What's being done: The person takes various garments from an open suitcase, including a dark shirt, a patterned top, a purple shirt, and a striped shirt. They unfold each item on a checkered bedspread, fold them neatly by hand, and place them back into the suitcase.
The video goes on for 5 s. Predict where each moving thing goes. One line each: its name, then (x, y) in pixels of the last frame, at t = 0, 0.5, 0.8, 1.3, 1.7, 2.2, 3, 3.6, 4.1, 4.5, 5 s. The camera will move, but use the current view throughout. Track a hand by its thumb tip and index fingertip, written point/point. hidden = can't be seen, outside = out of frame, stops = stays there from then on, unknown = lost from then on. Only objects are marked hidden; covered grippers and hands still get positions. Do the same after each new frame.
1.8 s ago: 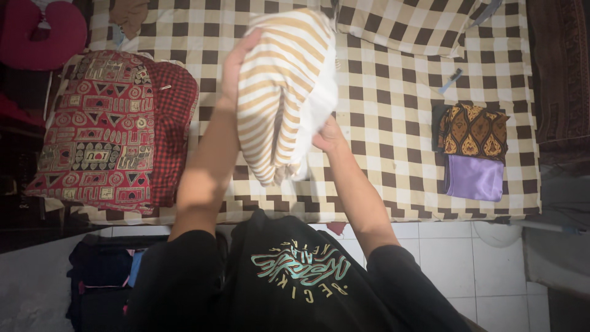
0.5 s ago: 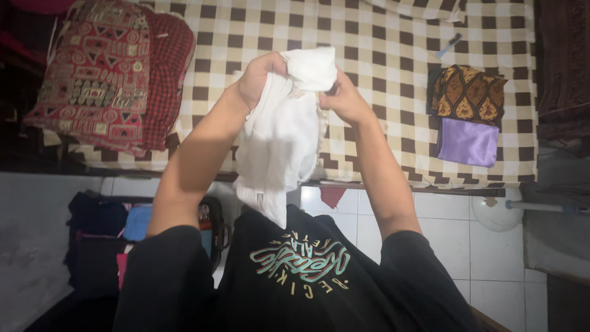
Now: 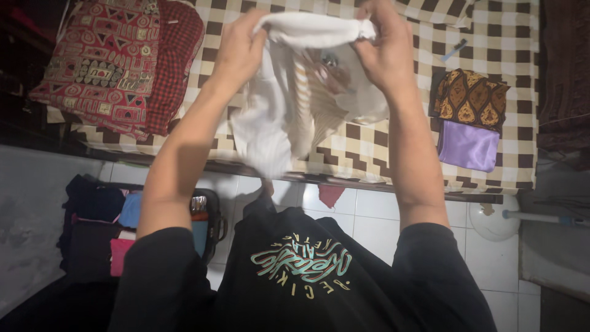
white and tan striped dress: (304, 83) (326, 70) (327, 88) (326, 79) (321, 85) (299, 88) (297, 54) (297, 31) outside (301, 84) (299, 91)
left hand: (266, 28)/(272, 12) (271, 23)/(271, 8) (256, 24)/(267, 3) (249, 11)/(248, 5) (270, 63)/(273, 41) (252, 53)/(256, 49) (265, 53)/(255, 47) (258, 4)/(259, 10) outside (256, 126)/(253, 127) (252, 126)/(248, 126)
right hand: (351, 35)/(365, 18) (384, 53)/(401, 43) (406, 63)/(414, 53) (435, 38)/(437, 31) (419, 69)/(417, 55) (387, 69)/(380, 61) (331, 68)/(344, 66) (347, 23)/(350, 28) outside (350, 127)/(348, 129) (348, 136)/(361, 123)

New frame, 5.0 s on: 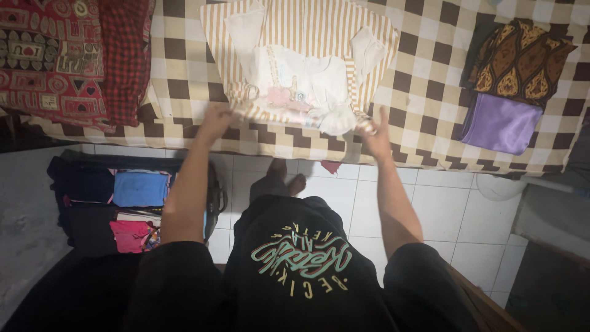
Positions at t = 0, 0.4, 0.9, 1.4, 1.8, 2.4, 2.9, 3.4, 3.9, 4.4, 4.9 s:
white and tan striped dress: (297, 69) (299, 28) (300, 16) (306, 28) (311, 32) (309, 53) (304, 77) (312, 17) (309, 16) outside outside
left hand: (240, 117)/(235, 114) (236, 10)/(233, 2) (292, 13)/(293, 4) (301, 22)/(300, 13) (296, 26)/(291, 13) (241, 83)/(243, 86) (230, 106)/(222, 104) outside outside outside outside
right hand: (358, 129)/(376, 111) (377, 26)/(382, 25) (335, 67)/(336, 71) (315, 54)/(312, 52) (333, 59)/(327, 64) (387, 76)/(380, 77) (389, 114)/(389, 117) (421, 3)/(431, 5) (318, 50)/(313, 53) outside (347, 17)/(351, 6)

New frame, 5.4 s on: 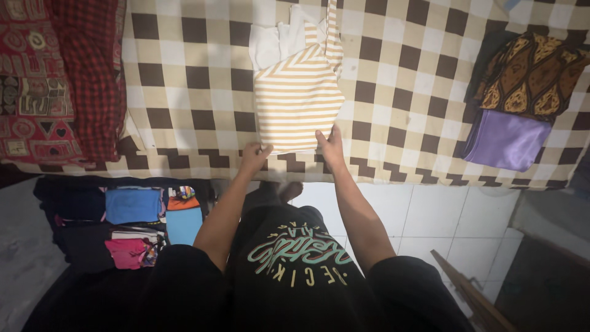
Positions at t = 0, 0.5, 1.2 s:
white and tan striped dress: (297, 92) (289, 91) (294, 52)
left hand: (272, 149)/(263, 154) (247, 111)/(272, 102) (263, 62)/(266, 61)
right hand: (318, 134)/(329, 122) (332, 124)/(314, 109) (322, 64)/(324, 57)

